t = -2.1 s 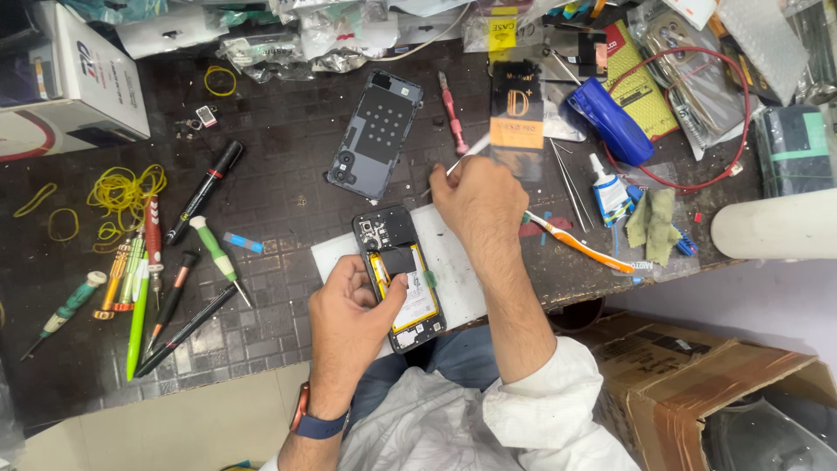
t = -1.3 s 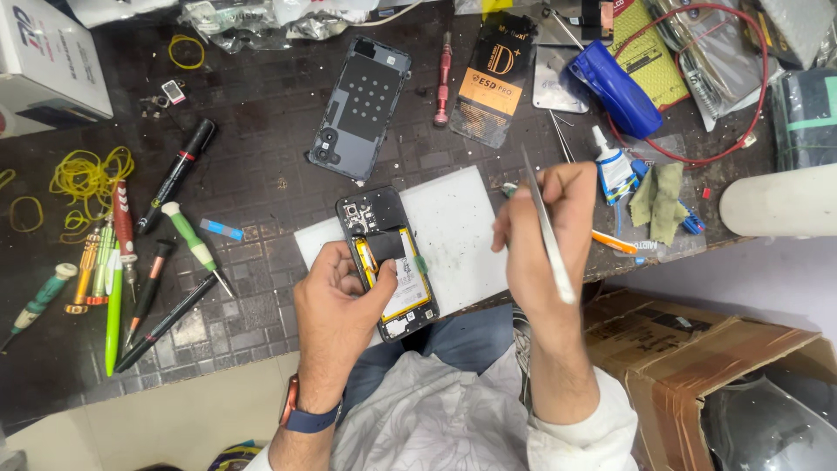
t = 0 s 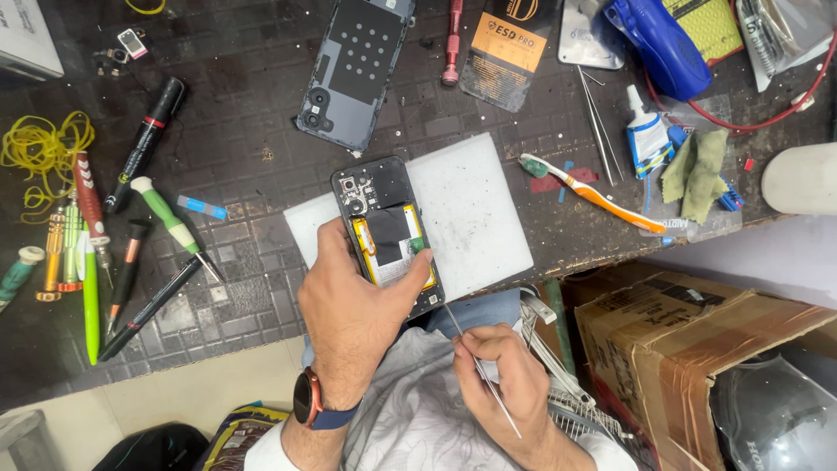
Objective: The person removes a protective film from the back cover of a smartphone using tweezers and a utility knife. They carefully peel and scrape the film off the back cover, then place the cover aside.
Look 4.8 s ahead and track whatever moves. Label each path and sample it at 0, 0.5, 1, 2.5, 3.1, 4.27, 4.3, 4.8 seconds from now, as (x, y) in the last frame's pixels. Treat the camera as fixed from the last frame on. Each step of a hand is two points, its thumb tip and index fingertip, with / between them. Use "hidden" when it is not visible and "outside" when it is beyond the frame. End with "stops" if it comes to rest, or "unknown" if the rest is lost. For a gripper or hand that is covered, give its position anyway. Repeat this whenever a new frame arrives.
flat silver tweezers: (483, 370) (464, 369) (467, 368) (547, 211) stops
orange and white toothbrush: (595, 196) (595, 196) (595, 196) (595, 196) (585, 194) (460, 350) (454, 359) (556, 275)
left hand: (425, 253)/(358, 224) (424, 253)/(364, 230) (422, 250)/(364, 231) (411, 248)/(365, 224) (411, 249)/(365, 225) stops
right hand: (462, 345)/(475, 346) (445, 332)/(457, 337) (445, 331)/(458, 330) (561, 214)/(594, 190) (585, 212)/(610, 186) (472, 368)/(469, 351) (467, 372)/(462, 354) (541, 286)/(563, 247)

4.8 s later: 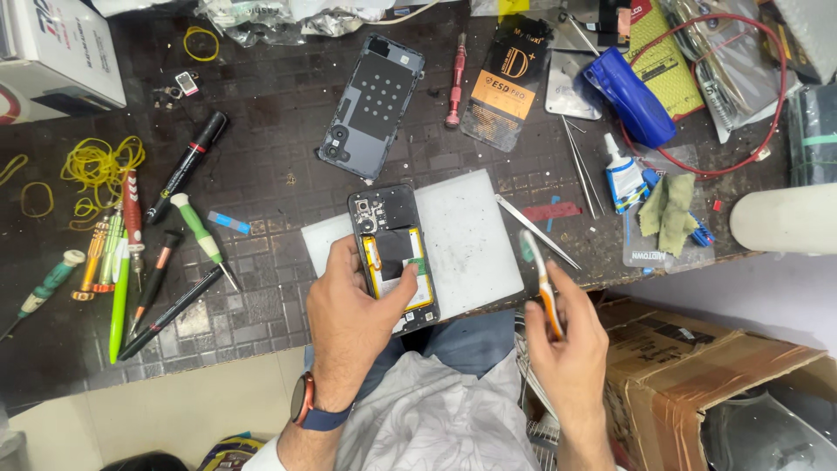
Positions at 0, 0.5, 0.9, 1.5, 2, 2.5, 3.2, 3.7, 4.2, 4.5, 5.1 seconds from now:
opened smartphone with exposed battery: (392, 258) (406, 285) (410, 265) (408, 259) (404, 252) stops
gray phone back cover: (371, 107) (371, 107) (371, 107) (371, 107) (371, 107) (378, 105) (407, 89) (424, 193) (474, 148) (465, 157) (464, 162)
flat silver tweezers: (538, 232) (538, 232) (538, 232) (555, 225) (564, 170) (564, 170) hidden hidden hidden hidden hidden
orange and white toothbrush: (547, 294) (530, 291) (525, 290) (548, 261) (558, 202) (564, 199) (573, 164) stops
left hand: (410, 268)/(372, 242) (410, 307)/(394, 242) (406, 285)/(421, 220) (396, 342)/(394, 229) (380, 203)/(342, 150) (380, 173)/(331, 113) (347, 103)/(353, 88) (420, 156)/(420, 155) (440, 169)/(438, 180) (428, 168)/(417, 193) (430, 201)/(415, 218)
right hand: (534, 305)/(553, 269) (515, 298)/(528, 268) (510, 299)/(524, 275) (539, 275)/(555, 238) (554, 211)/(564, 194) (559, 207)/(564, 188) (542, 113)/(564, 96) (443, 166)/(442, 152) (502, 103)/(518, 107) (493, 108)/(513, 109) (496, 111)/(523, 110)

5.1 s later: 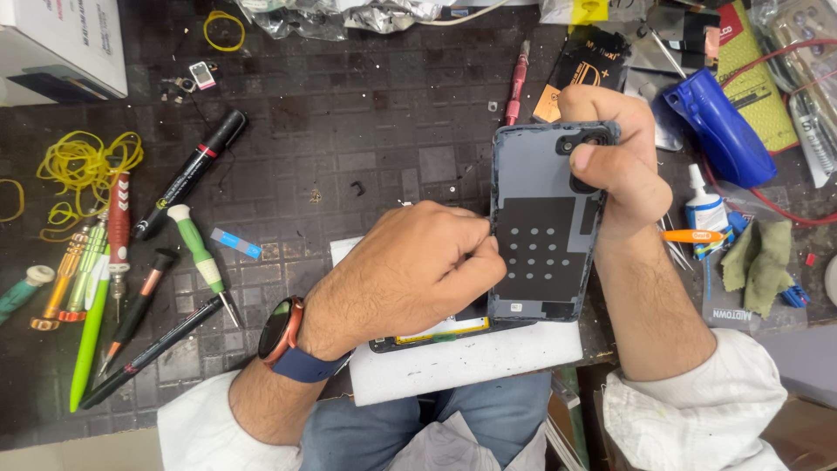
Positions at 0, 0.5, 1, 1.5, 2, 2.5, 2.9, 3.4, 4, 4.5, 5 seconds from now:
gray phone back cover: (549, 222) (545, 227) (566, 219) (567, 233) (579, 215) (583, 213) (603, 171) (509, 183) (499, 257) stops
left hand: (495, 261)/(469, 276) (493, 264)/(466, 276) (503, 253)/(464, 283) (507, 279)/(459, 306) (505, 283)/(469, 295) (502, 279)/(487, 288) (516, 230)/(492, 260) (457, 175)/(460, 161) (475, 249)/(485, 241) (475, 257)/(484, 253) (474, 263)/(482, 251)
right hand: (587, 158)/(615, 157) (585, 166)/(617, 167) (613, 153)/(640, 159) (612, 157)/(639, 160) (635, 144)/(658, 149) (639, 142)/(664, 149) (686, 124)/(685, 146) (569, 168)/(572, 75) (516, 248)/(551, 221) (518, 264)/(553, 230) (517, 255)/(549, 226)

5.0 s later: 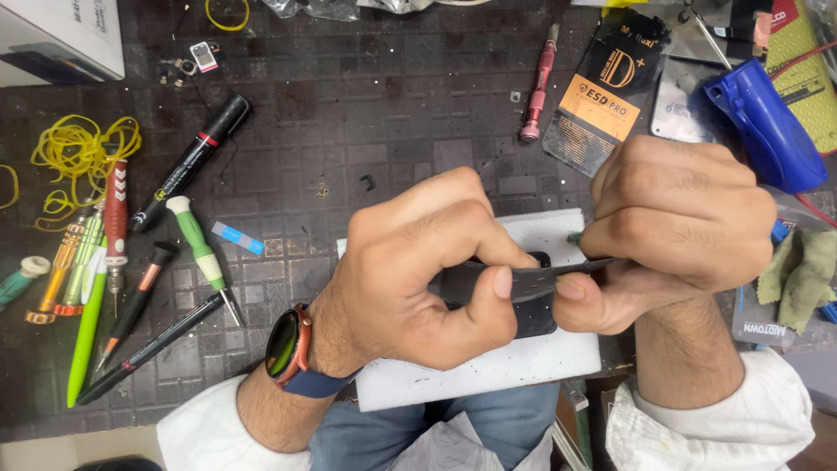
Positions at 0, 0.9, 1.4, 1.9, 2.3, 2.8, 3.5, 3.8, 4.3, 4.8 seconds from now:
gray phone back cover: (536, 277) (534, 278) (536, 281) (534, 280) (536, 279) (537, 282) (537, 284) (539, 285) (545, 274) (554, 261)
left hand: (503, 270)/(513, 258) (490, 278)/(509, 262) (504, 275)/(503, 266) (504, 277)/(502, 268) (504, 276)/(503, 264) (508, 282)/(493, 272) (505, 282)/(493, 277) (506, 283)/(495, 274) (507, 265)/(491, 261) (485, 248)/(511, 242)
right hand: (552, 263)/(587, 227) (554, 259)/(590, 223) (558, 265)/(591, 225) (556, 261)/(591, 221) (557, 261)/(593, 221) (555, 261)/(595, 225) (559, 267)/(593, 223) (562, 267)/(595, 223) (561, 258)/(596, 220) (578, 227)/(606, 199)

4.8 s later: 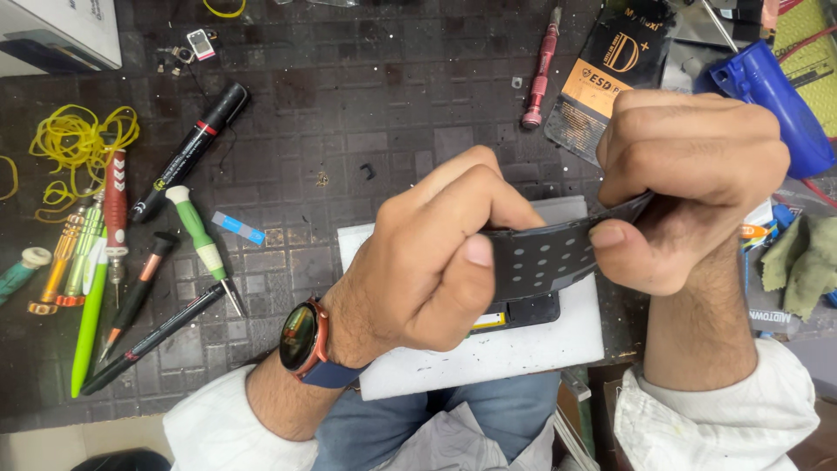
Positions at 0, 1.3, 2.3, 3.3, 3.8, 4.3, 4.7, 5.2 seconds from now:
gray phone back cover: (562, 251) (667, 122) (664, 130) (635, 171) (623, 182) (604, 185) (612, 183) (627, 182)
left hand: (494, 238)/(519, 232) (513, 162)/(509, 140) (486, 174)/(476, 181) (542, 211)/(523, 205) (529, 217)/(522, 206) (516, 220)/(512, 206) (521, 218)/(524, 203) (535, 217)/(532, 214)
right hand: (587, 216)/(615, 188) (622, 173)/(603, 100) (645, 178)/(611, 107) (634, 217)/(609, 123) (611, 220)/(582, 143) (598, 221)/(567, 155) (609, 222)/(578, 125) (632, 225)/(605, 122)

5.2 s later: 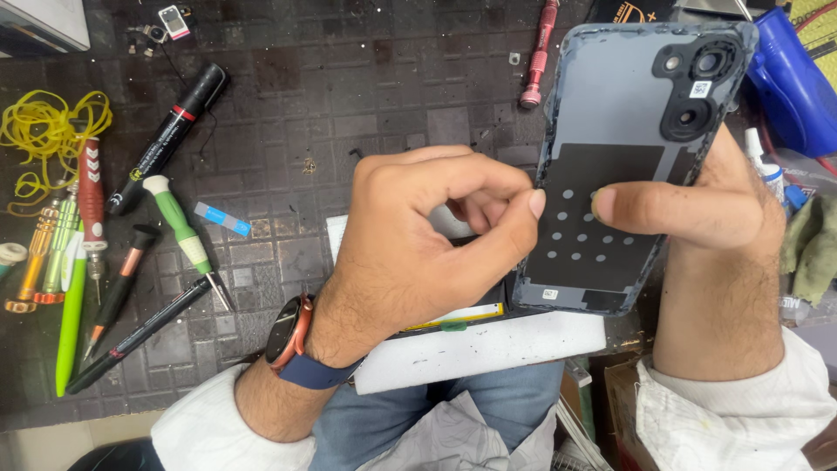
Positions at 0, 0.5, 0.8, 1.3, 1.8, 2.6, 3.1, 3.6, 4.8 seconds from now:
opened smartphone with exposed battery: (471, 311) (471, 311) (471, 311) (471, 311) (459, 282) (492, 242) (637, 59) (618, 56) (616, 60)
gray phone back cover: (629, 167) (621, 164) (527, 135) (447, 88) (321, 60) (298, 60) (313, 59) (402, 77) (502, 298)
orange and white toothbrush: (656, 211) (656, 211) (656, 211) (656, 211) (656, 211) (656, 211) (656, 211) (656, 211) (725, 230)
left hand: (535, 204)/(532, 200) (526, 206)/(514, 210) (441, 118)/(471, 156) (355, 88)/(387, 132) (212, 93)/(282, 122) (207, 99)/(278, 119) (227, 94)/(296, 109) (294, 81)/(330, 139) (481, 296)/(457, 295)
right hand: (632, 213)/(605, 106) (698, 142)/(624, 55) outside/(676, 104) (684, 173)/(631, 155) (495, 324)/(454, 231) (509, 292)/(507, 193) (591, 64)/outside (632, 40)/(673, 10) (707, 244)/(728, 232)

